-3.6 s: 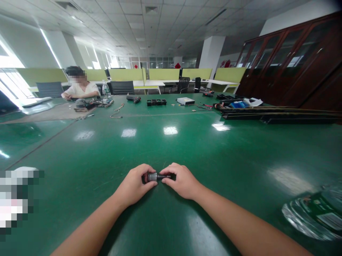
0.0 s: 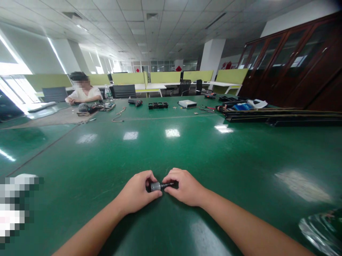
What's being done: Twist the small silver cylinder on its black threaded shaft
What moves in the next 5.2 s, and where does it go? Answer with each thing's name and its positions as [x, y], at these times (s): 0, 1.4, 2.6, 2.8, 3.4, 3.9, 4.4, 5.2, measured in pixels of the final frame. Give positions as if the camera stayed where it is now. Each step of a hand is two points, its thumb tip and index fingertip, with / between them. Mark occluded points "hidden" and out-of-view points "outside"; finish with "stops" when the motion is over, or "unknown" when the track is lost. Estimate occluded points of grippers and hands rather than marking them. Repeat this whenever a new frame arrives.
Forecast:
right hand: [167, 189]/[163, 186] [170, 189]/[168, 187] [173, 186]/[169, 183] [167, 189]/[161, 181] [166, 191]/[163, 187] [166, 192]/[162, 186] [165, 192]/[162, 187] [170, 189]/[168, 186]

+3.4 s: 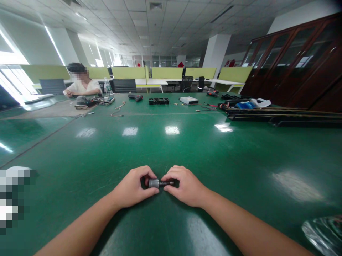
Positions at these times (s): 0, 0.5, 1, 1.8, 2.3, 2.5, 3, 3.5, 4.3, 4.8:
small black coil spring: [168, 183] [168, 183] [168, 184] [172, 183] [178, 175] [178, 178] [168, 181] [167, 183] stops
right hand: [165, 189]/[162, 184] [165, 190]/[160, 184] [164, 190]/[161, 185] [169, 187]/[167, 184] [177, 179]/[175, 178] [175, 181]/[174, 181] [170, 183]/[165, 180] [167, 185]/[165, 183] [167, 186]/[163, 183] [164, 189]/[160, 185]

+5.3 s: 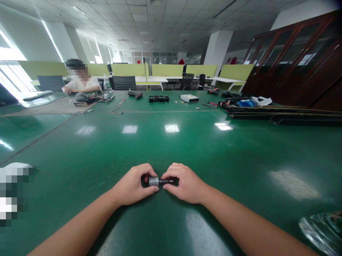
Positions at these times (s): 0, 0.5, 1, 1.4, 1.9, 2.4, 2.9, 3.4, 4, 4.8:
small black coil spring: [168, 181] [169, 181] [173, 178] [176, 174] [168, 181] [168, 181] [168, 181] [169, 181] [172, 180] [166, 180]
right hand: [165, 187]/[162, 183] [167, 185]/[165, 182] [171, 181]/[169, 179] [175, 177]/[173, 176] [168, 183]/[160, 176] [166, 186]/[162, 182] [164, 187]/[161, 183] [166, 187]/[164, 183] [171, 184]/[170, 182] [165, 185]/[163, 181]

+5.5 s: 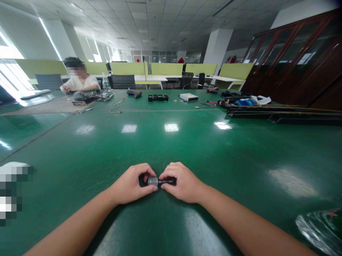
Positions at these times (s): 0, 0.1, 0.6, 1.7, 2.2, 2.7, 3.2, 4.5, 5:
small black coil spring: [166, 181] [166, 181] [166, 181] [167, 178] [174, 172] [165, 179] stops
right hand: [163, 187]/[160, 183] [163, 187]/[160, 183] [162, 186]/[159, 182] [166, 181]/[164, 179] [172, 174]/[171, 173] [165, 182]/[159, 176] [164, 183]/[160, 180] stops

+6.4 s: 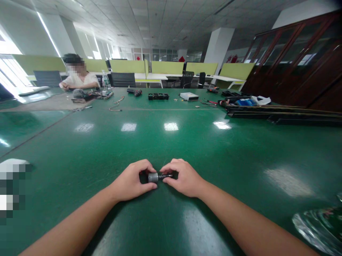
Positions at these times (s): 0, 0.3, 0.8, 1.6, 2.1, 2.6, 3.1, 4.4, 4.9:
small black coil spring: [166, 176] [167, 176] [167, 178] [167, 178] [170, 176] [178, 169] [174, 172] [167, 177] [167, 177]
right hand: [165, 181]/[160, 175] [164, 181]/[161, 178] [163, 183]/[160, 178] [164, 183]/[163, 179] [167, 181]/[166, 179] [175, 172]/[175, 172] [170, 177]/[169, 174] [163, 183]/[160, 178] [164, 184]/[161, 179]

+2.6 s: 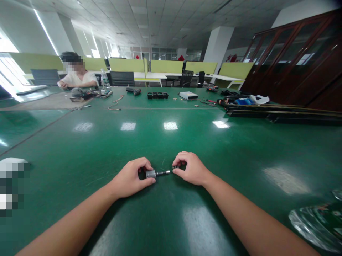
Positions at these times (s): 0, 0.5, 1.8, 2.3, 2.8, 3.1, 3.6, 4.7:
small black coil spring: [177, 167] [173, 170] [166, 175] [166, 175] [167, 175] [169, 172] [175, 169] [165, 173]
right hand: [174, 170]/[174, 170] [169, 175]/[168, 172] [162, 180]/[159, 176] [163, 182]/[161, 177] [165, 180]/[164, 177] [168, 176]/[167, 174] [172, 172]/[171, 171] [165, 176]/[160, 174]

